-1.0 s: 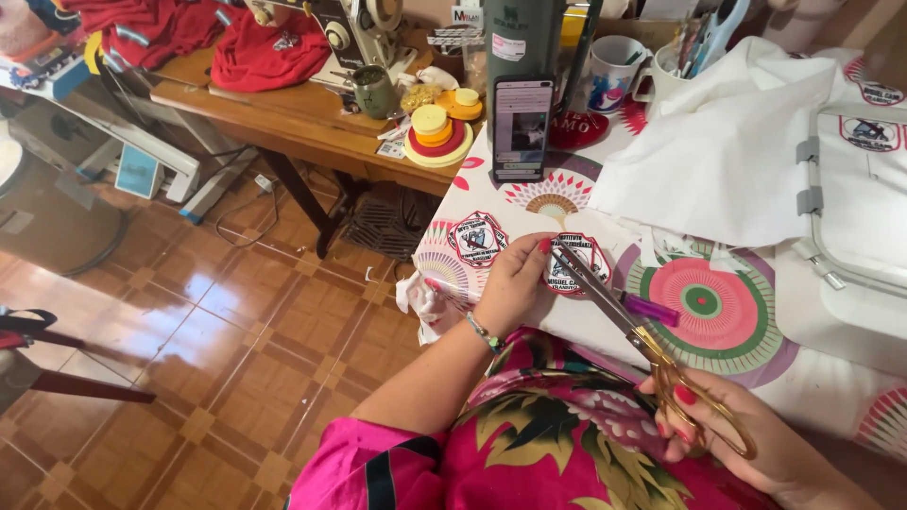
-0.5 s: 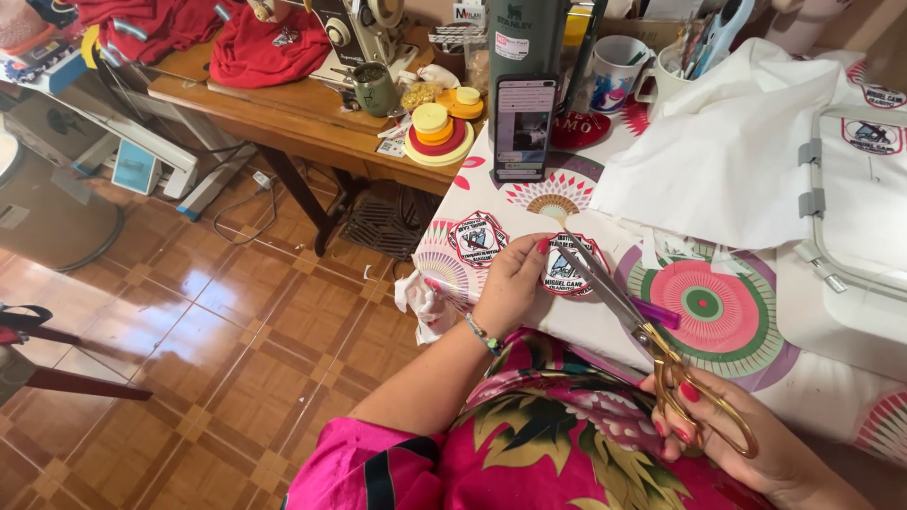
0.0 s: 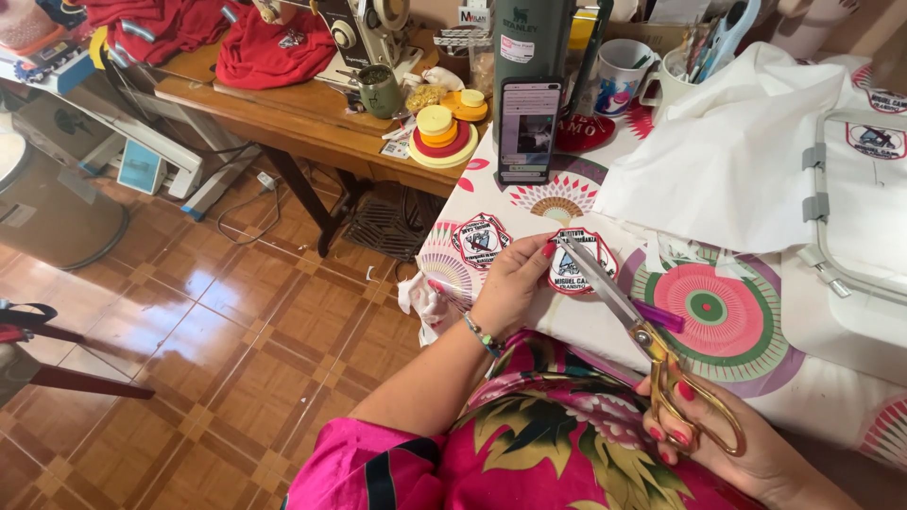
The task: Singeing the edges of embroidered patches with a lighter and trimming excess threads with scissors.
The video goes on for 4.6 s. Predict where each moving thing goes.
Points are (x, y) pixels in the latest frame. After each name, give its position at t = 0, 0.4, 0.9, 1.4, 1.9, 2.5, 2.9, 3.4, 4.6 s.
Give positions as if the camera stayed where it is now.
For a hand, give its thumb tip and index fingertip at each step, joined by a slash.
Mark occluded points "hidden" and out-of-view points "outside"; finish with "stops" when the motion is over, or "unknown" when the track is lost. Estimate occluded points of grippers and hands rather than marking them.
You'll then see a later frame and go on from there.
gold-handled scissors: (649, 343) (649, 341) (642, 355) (652, 344) (651, 342) (653, 331) (680, 303) (671, 280) (694, 278)
red-bordered embroidered patch: (580, 262) (579, 259) (578, 264) (578, 267) (577, 267) (581, 268) (577, 270) (580, 279) (575, 286)
purple lighter: (656, 316) (656, 316) (656, 316) (656, 316) (656, 316) (656, 316) (656, 316) (656, 316) (678, 304)
left hand: (553, 247)/(571, 240) (552, 248)/(568, 238) (548, 246)/(558, 248) (548, 248)/(558, 245) (549, 248)/(559, 244) (558, 255)/(564, 251) (556, 258)/(561, 247) (574, 264)/(573, 260) (576, 296)/(574, 247)
right hand: (680, 389)/(639, 389) (676, 388)/(644, 393) (683, 408)/(689, 361) (688, 378)/(692, 343) (690, 379)/(694, 345) (694, 382)/(697, 352) (719, 342)/(727, 322) (731, 312)/(717, 281) (689, 290)/(657, 280)

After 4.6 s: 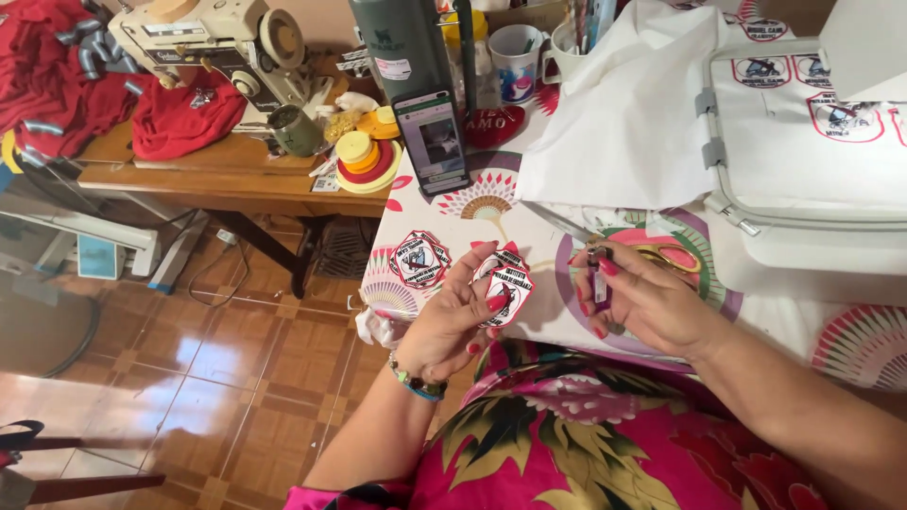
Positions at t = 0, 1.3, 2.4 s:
red-bordered embroidered patch: (502, 288) (532, 281) (504, 273)
purple lighter: (599, 282) (568, 282) (635, 294)
left hand: (501, 299)/(495, 248) (542, 274)/(544, 264) (508, 269)/(483, 239)
right hand: (606, 266)/(578, 262) (571, 255)/(563, 251) (616, 307)/(610, 279)

